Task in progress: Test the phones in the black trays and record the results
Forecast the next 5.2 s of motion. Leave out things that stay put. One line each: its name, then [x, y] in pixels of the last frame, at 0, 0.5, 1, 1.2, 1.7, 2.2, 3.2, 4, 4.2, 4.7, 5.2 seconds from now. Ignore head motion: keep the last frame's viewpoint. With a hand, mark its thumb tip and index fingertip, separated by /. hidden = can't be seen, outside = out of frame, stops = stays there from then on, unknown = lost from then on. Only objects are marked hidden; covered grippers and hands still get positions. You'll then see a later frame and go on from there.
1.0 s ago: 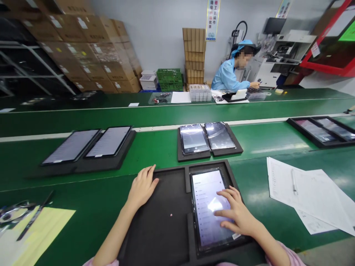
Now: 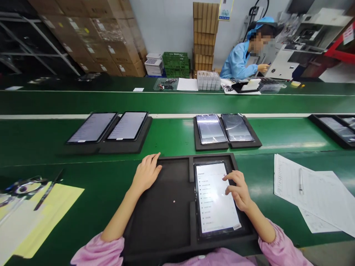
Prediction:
right hand: [232, 191]/[225, 195] [213, 219]/[205, 206] [214, 209]/[204, 194] [207, 211]/[208, 203] [205, 179]/[201, 169] [210, 177]/[208, 162] [216, 196]/[207, 196] [216, 204]/[212, 206] [216, 205]/[213, 208] [218, 188]/[211, 191] [222, 182]/[214, 183]

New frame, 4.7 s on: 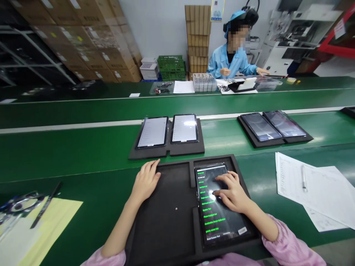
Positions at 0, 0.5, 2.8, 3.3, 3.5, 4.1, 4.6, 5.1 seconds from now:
right hand: [221, 192]/[214, 195] [225, 185]/[216, 186] [215, 166]/[223, 165] [235, 172]/[230, 162] [241, 183]/[232, 177] [241, 185]/[233, 180] [240, 185]/[233, 179] [242, 190]/[232, 177]

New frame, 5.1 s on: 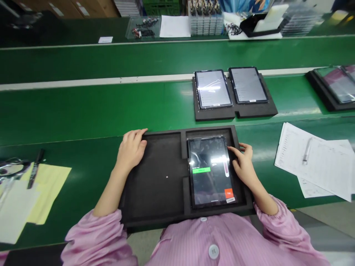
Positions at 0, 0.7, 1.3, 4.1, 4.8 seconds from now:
flat black foam tray with two tablets: [232, 92] [232, 92] [232, 92] [267, 98] [247, 115]
left hand: [144, 139]/[146, 130] [146, 140]/[145, 129] [144, 140]/[141, 128] [214, 114]/[214, 112] [225, 130]/[216, 117]
right hand: [236, 160]/[227, 148] [228, 179]/[219, 170] [199, 198]/[196, 183] [242, 113]/[247, 123] [243, 139]/[236, 141]

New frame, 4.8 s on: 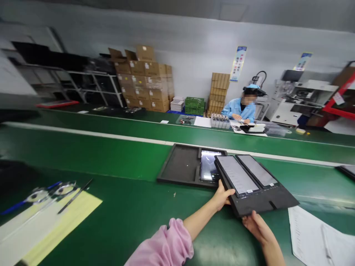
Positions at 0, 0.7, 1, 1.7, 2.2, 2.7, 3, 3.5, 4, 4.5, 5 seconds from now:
flat black foam tray with two tablets: [252, 183] [207, 239] [206, 241] [208, 238] stops
left hand: [237, 192]/[228, 181] [153, 246]/[159, 220] [159, 232]/[158, 213] [170, 220]/[166, 191] [170, 225]/[163, 192] [171, 214]/[165, 193] [172, 213]/[163, 192] [196, 184]/[192, 192] [196, 194]/[194, 195] [195, 202]/[197, 193] [198, 188]/[197, 193]
right hand: [253, 206]/[247, 210] [274, 242]/[259, 235] [246, 240]/[242, 220] [237, 225]/[224, 221] [236, 224]/[225, 221] [231, 221]/[223, 215] [226, 225]/[223, 217] [233, 180]/[227, 183] [228, 201]/[229, 200] [231, 208]/[225, 197] [231, 206]/[227, 197]

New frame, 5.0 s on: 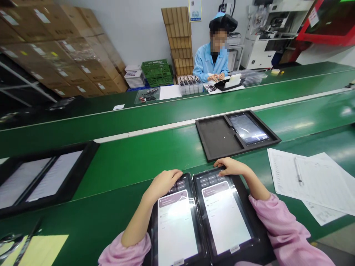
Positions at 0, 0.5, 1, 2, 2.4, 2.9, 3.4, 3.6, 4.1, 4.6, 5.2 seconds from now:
left hand: [180, 173]/[182, 177] [177, 176]/[179, 180] [179, 179]/[179, 177] [174, 171]/[180, 166] [193, 197]/[196, 193] [194, 191]/[195, 191] [189, 188]/[192, 187] [185, 209]/[194, 189] [154, 205]/[170, 178] [175, 196]/[184, 173] [192, 192]/[192, 183]
right hand: [219, 175]/[213, 167] [215, 170]/[220, 171] [218, 178]/[215, 167] [223, 164]/[225, 159] [239, 191]/[240, 184] [238, 189]/[237, 179] [239, 188]/[235, 177] [236, 189]/[235, 177] [234, 199]/[229, 184] [231, 186]/[227, 179] [233, 179]/[232, 172]

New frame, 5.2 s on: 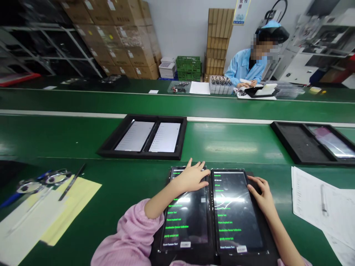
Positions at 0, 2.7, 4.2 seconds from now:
left hand: [207, 183]/[208, 175] [153, 235]/[161, 221] [175, 215]/[172, 197]
right hand: [248, 184]/[247, 177] [263, 204]/[262, 192] [236, 212]/[234, 198]

